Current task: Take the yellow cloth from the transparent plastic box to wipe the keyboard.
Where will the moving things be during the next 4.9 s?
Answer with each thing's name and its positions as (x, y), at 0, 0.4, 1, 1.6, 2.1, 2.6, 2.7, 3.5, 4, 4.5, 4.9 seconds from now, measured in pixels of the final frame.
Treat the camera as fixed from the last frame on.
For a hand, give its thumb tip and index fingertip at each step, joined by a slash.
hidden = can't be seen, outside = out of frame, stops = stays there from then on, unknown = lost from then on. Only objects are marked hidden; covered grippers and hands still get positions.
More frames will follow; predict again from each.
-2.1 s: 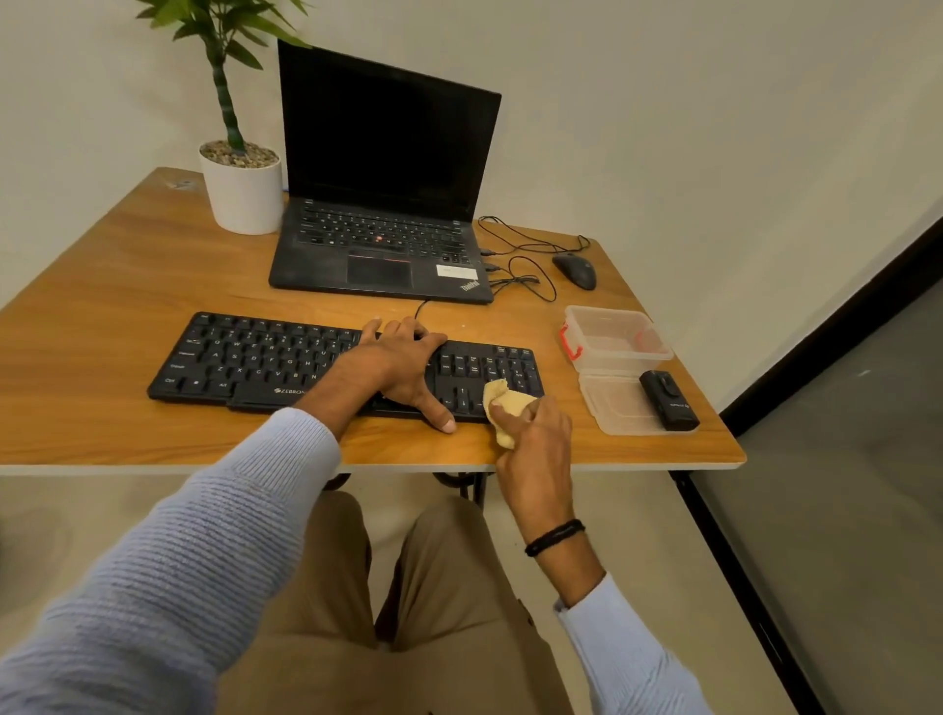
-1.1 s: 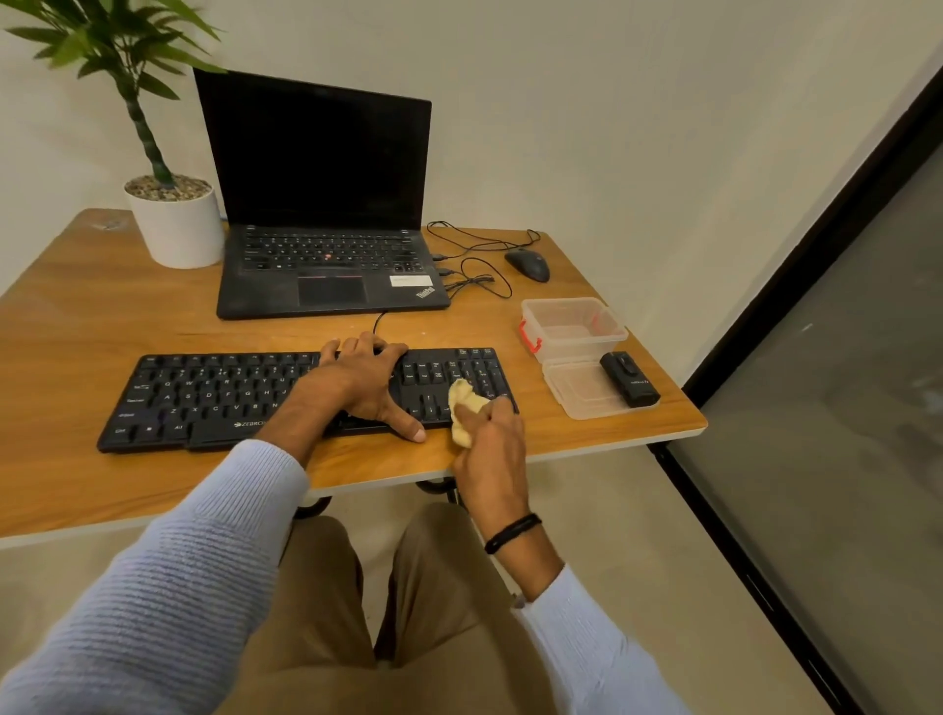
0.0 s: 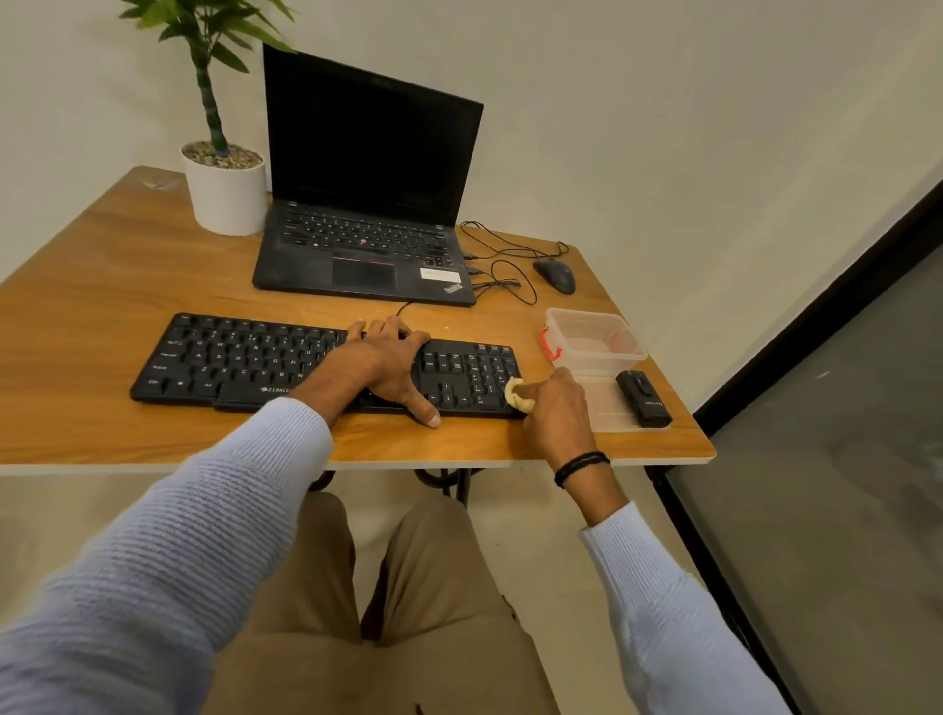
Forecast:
yellow cloth: (519, 395) (538, 351) (481, 368) (472, 391) (471, 379) (469, 387) (476, 393) (498, 350) (494, 352) (495, 352) (524, 355)
right hand: (530, 405)/(517, 389) (541, 360)/(539, 350) (494, 394)/(478, 363) (489, 415)/(472, 380) (478, 402)/(469, 374) (484, 401)/(468, 377) (495, 409)/(470, 381) (520, 369)/(493, 353) (503, 368)/(493, 351) (503, 366)/(494, 350) (530, 368)/(522, 356)

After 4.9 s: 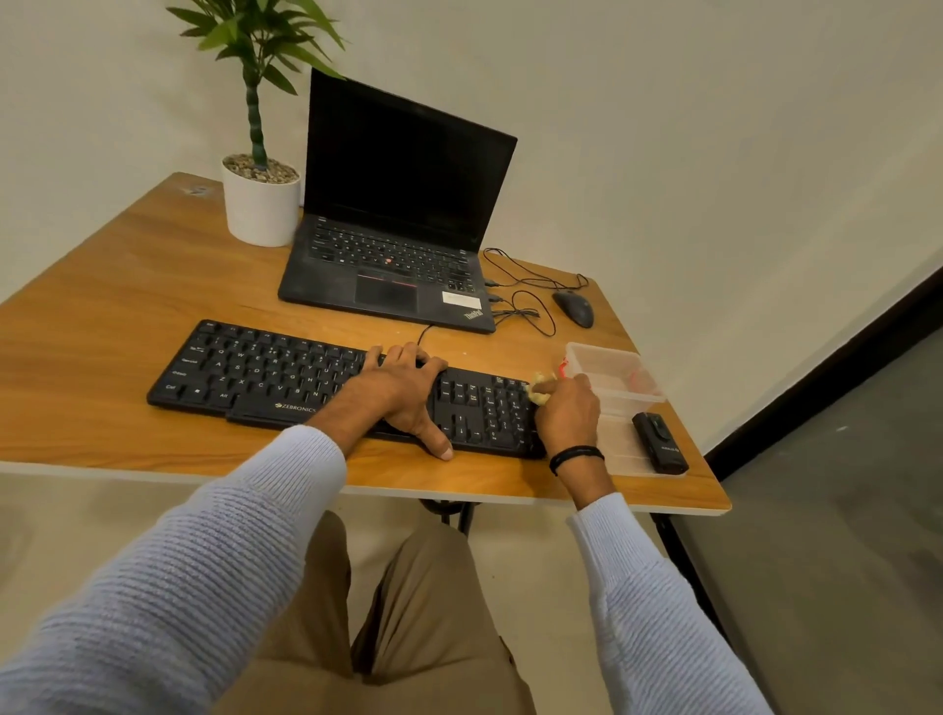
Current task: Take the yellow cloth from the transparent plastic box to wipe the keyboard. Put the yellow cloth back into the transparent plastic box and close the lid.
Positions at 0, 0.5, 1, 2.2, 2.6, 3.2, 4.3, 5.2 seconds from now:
yellow cloth: (541, 389) (513, 376) (491, 372) (496, 437) (547, 467) (539, 485) (607, 441) (611, 453)
black external keyboard: (348, 388) (349, 388) (347, 387) (353, 390) (357, 391) (365, 393) (365, 393) (384, 391)
left hand: (449, 451)/(445, 359) (449, 452)/(445, 360) (449, 453)/(445, 360) (450, 452)/(444, 359) (454, 447)/(446, 352) (527, 437)/(528, 435) (568, 405)/(573, 376) (345, 415)/(206, 319)
right hand: (546, 403)/(538, 390) (512, 387)/(515, 365) (501, 387)/(484, 368) (485, 478)/(491, 413) (552, 463)/(557, 433) (556, 484)/(553, 469) (635, 447)/(652, 431) (472, 433)/(526, 387)

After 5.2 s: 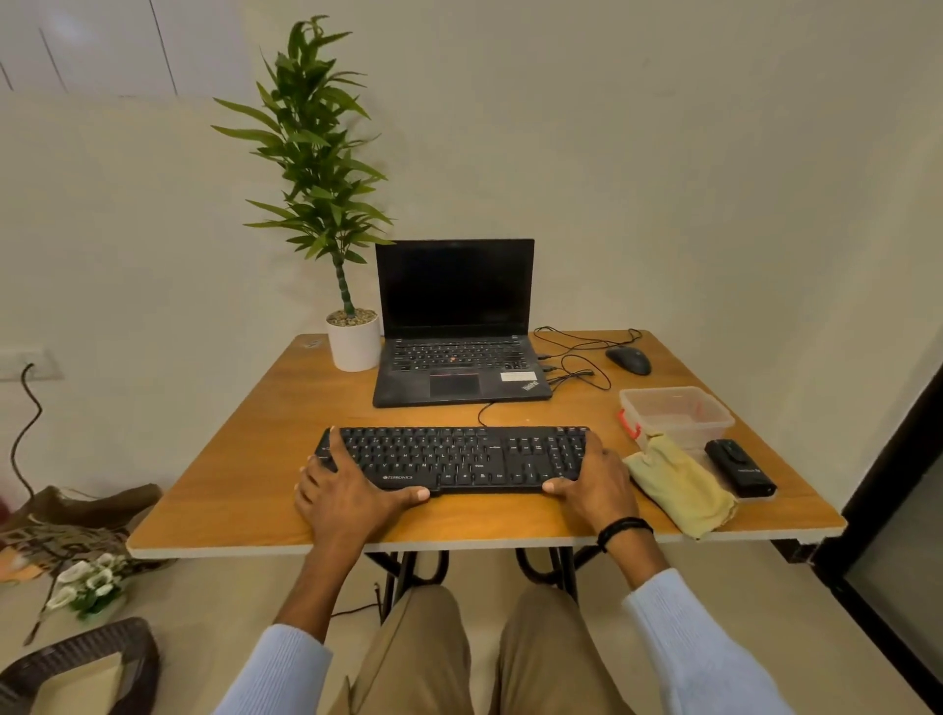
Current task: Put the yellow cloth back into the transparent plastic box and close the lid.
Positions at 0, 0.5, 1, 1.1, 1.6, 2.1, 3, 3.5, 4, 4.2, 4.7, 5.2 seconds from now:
yellow cloth: (681, 485) (681, 485) (681, 485) (681, 485) (681, 485) (681, 485) (663, 475) (665, 478) (589, 446) (560, 469) (560, 493) (552, 501)
black external keyboard: (457, 458) (457, 424) stops
left hand: (429, 483)/(325, 427) (441, 446)/(349, 405) (439, 448)/(352, 405) (439, 448)/(352, 405) (439, 448)/(351, 403) (438, 448)/(351, 402) (594, 454)/(585, 440) (626, 438)/(598, 428) (552, 449)/(561, 427) (530, 482)/(540, 438) (525, 479)/(518, 463) (543, 510)/(525, 469)
right hand: (541, 485)/(583, 437) (537, 446)/(573, 407) (534, 444)/(571, 404) (535, 444)/(572, 405) (537, 442)/(574, 409) (537, 442)/(573, 410) (682, 468)/(711, 453) (664, 465)/(674, 474) (610, 461)/(614, 438) (583, 492)/(586, 473) (586, 495)/(591, 475) (574, 507)/(573, 484)

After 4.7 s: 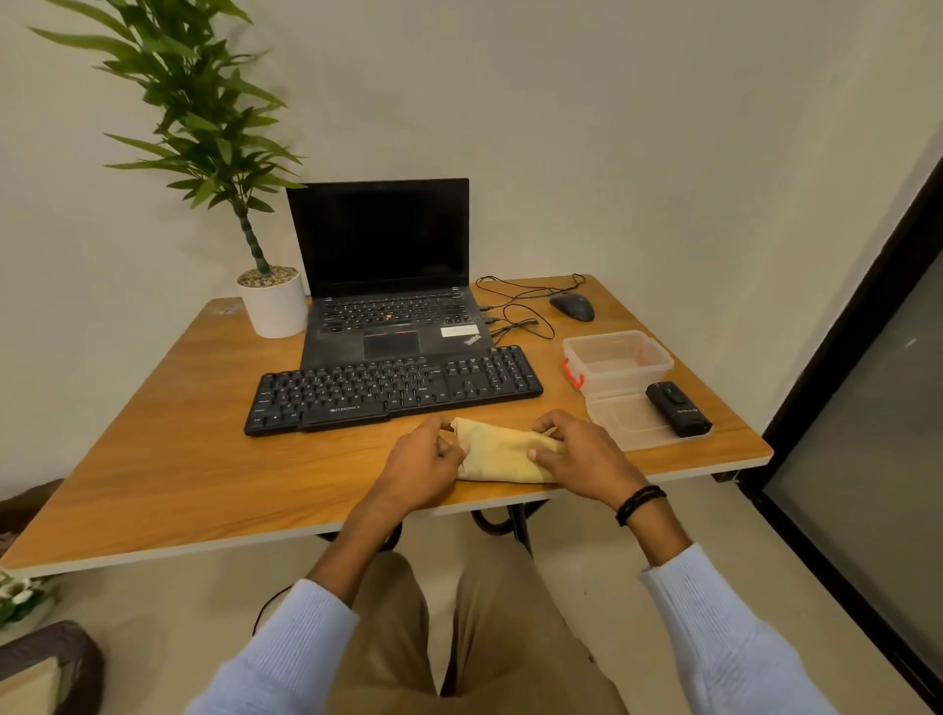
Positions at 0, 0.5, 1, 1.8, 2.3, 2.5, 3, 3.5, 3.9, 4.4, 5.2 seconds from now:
yellow cloth: (504, 451) (496, 460) (502, 457) (502, 428) (560, 377) (596, 347) (623, 343) (615, 358) (612, 363) (625, 366) (625, 366)
small black device: (678, 408) (678, 408) (678, 408) (678, 408) (678, 408) (678, 408) (678, 408) (678, 408) (678, 408) (671, 401) (609, 348)
left hand: (467, 440)/(460, 425) (486, 470)/(467, 430) (462, 443)/(419, 438) (469, 420)/(460, 414) (521, 376)/(509, 354) (560, 367)/(558, 330) (593, 349)/(590, 340) (594, 354)/(588, 349) (600, 369)/(583, 353) (623, 371)/(619, 353) (610, 350)/(599, 337)
right hand: (530, 451)/(535, 429) (517, 465)/(517, 440) (538, 442)/(555, 432) (535, 414)/(544, 415) (591, 369)/(610, 355) (623, 333)/(648, 322) (633, 341)/(647, 329) (620, 358)/(611, 348) (620, 366)/(616, 353) (647, 404)/(689, 409) (622, 366)/(607, 342)

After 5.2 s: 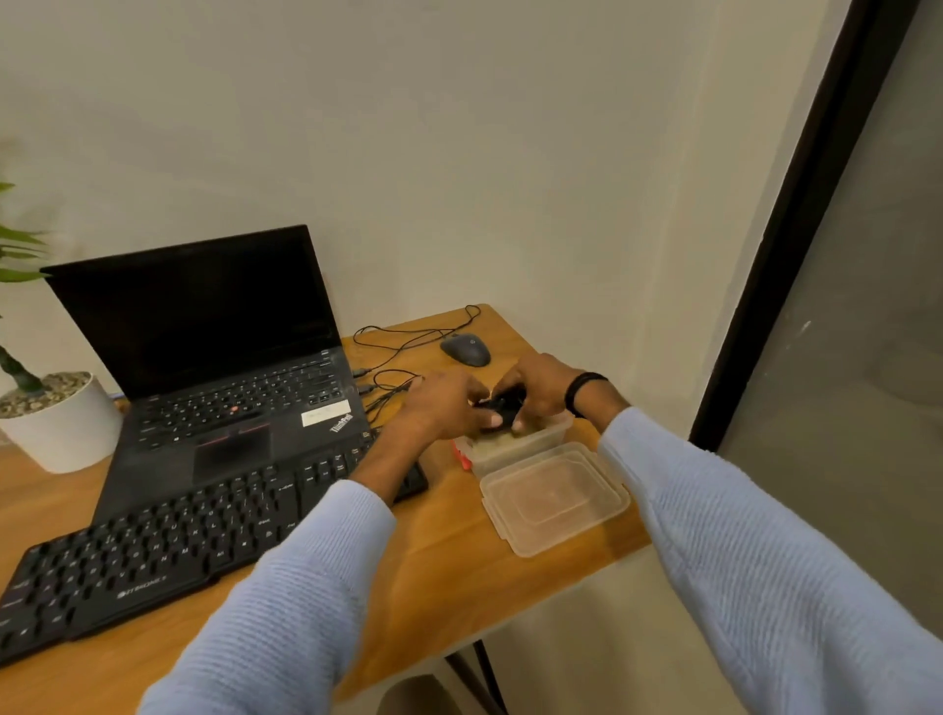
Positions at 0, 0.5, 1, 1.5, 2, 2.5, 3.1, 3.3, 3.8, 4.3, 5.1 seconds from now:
transparent plastic lid: (554, 498) (554, 498) (555, 495) (553, 422) (503, 390) (499, 411) stops
left hand: (500, 416)/(488, 398) (492, 430)/(482, 410) (488, 504)/(483, 523) (459, 434)/(471, 445) (461, 400)/(460, 412) (457, 431)/(456, 437) (458, 428)/(457, 450) (460, 428)/(462, 455) (459, 434)/(439, 445) (471, 438)/(451, 421) (452, 440)/(427, 420)
right hand: (516, 433)/(497, 402) (513, 433)/(494, 410) (597, 459)/(617, 474) (646, 379)/(621, 395) (547, 373)/(550, 362) (548, 396)/(551, 385) (546, 396)/(560, 404) (546, 396)/(548, 400) (552, 396)/(548, 401) (551, 394)/(549, 390) (561, 390)/(557, 416)

